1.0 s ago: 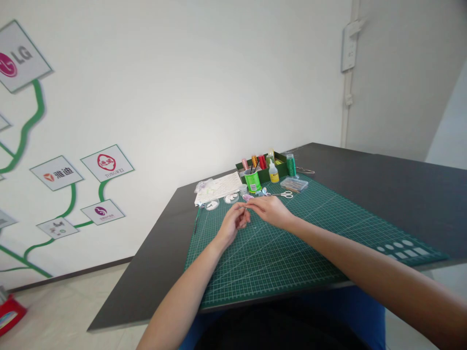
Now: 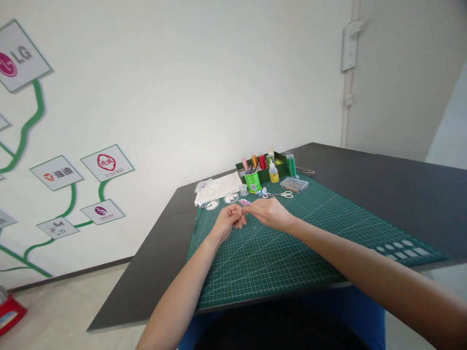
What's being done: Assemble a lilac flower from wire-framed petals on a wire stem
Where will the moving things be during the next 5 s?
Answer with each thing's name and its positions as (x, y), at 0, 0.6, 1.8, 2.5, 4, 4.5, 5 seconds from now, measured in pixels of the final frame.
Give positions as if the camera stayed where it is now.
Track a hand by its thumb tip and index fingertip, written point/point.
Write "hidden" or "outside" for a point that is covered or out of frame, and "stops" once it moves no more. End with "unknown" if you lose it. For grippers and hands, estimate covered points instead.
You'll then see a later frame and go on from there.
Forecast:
lilac flower on wire stem: (245, 204) (231, 197) (224, 194) (228, 196) (177, 244) (180, 243) (183, 210)
thin green paintbrush: (196, 220) hidden hidden hidden (197, 223) (196, 204) (190, 202)
left hand: (244, 209)/(242, 215) (232, 201)/(229, 209) (225, 198)/(221, 203) (229, 199)/(228, 207) (176, 251)/(179, 260) (176, 248)/(182, 255) (183, 217)/(185, 219)
right hand: (249, 210)/(243, 212) (246, 206)/(238, 201) unknown

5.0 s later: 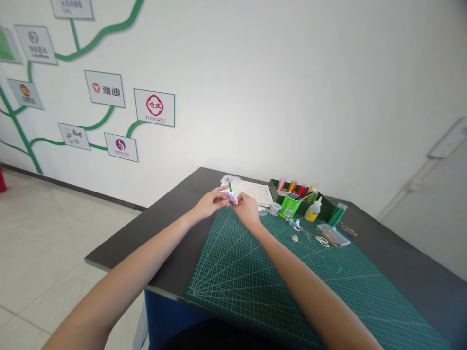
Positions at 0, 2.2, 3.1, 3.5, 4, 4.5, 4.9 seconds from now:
lilac flower on wire stem: (231, 196) (239, 216) (242, 221) (241, 219) (239, 219) (240, 213) (241, 208)
thin green paintbrush: (231, 190) hidden (263, 193) stops
round clear dish with white petals: (238, 203) (238, 203) (238, 203) (238, 203) (237, 203) (243, 193) (247, 191)
round clear dish with white petals: (262, 210) (262, 210) (259, 209) (258, 196) stops
left hand: (230, 203)/(228, 206) (234, 215)/(236, 221) (239, 219)/(238, 225) (236, 218)/(235, 224) (236, 218)/(234, 224) (237, 213)/(236, 218) (243, 211)/(245, 211)

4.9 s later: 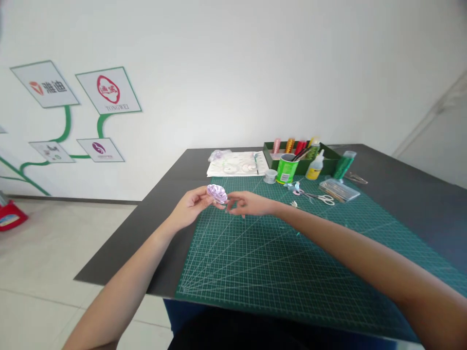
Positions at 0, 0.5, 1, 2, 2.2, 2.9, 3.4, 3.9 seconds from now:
lilac flower on wire stem: (217, 194) (203, 225) (235, 222) (265, 199) (266, 199) (265, 199) (265, 198) (262, 193)
small white scrap: (294, 204) (297, 205) (299, 205) (317, 187) hidden hidden hidden (334, 192)
left hand: (217, 199)/(224, 197) (199, 228)/(218, 214) (260, 230)/(264, 227) (267, 208)/(264, 211) (268, 208)/(265, 210) (267, 208)/(264, 211) (267, 207)/(264, 210) (265, 204)/(261, 206)
right hand: (229, 213)/(219, 203) (276, 221)/(264, 214) (295, 209)/(299, 209) (315, 189)/(316, 174) (319, 186)/(313, 174) (316, 193)/(303, 192) (305, 195)/(290, 192) (275, 217)/(262, 208)

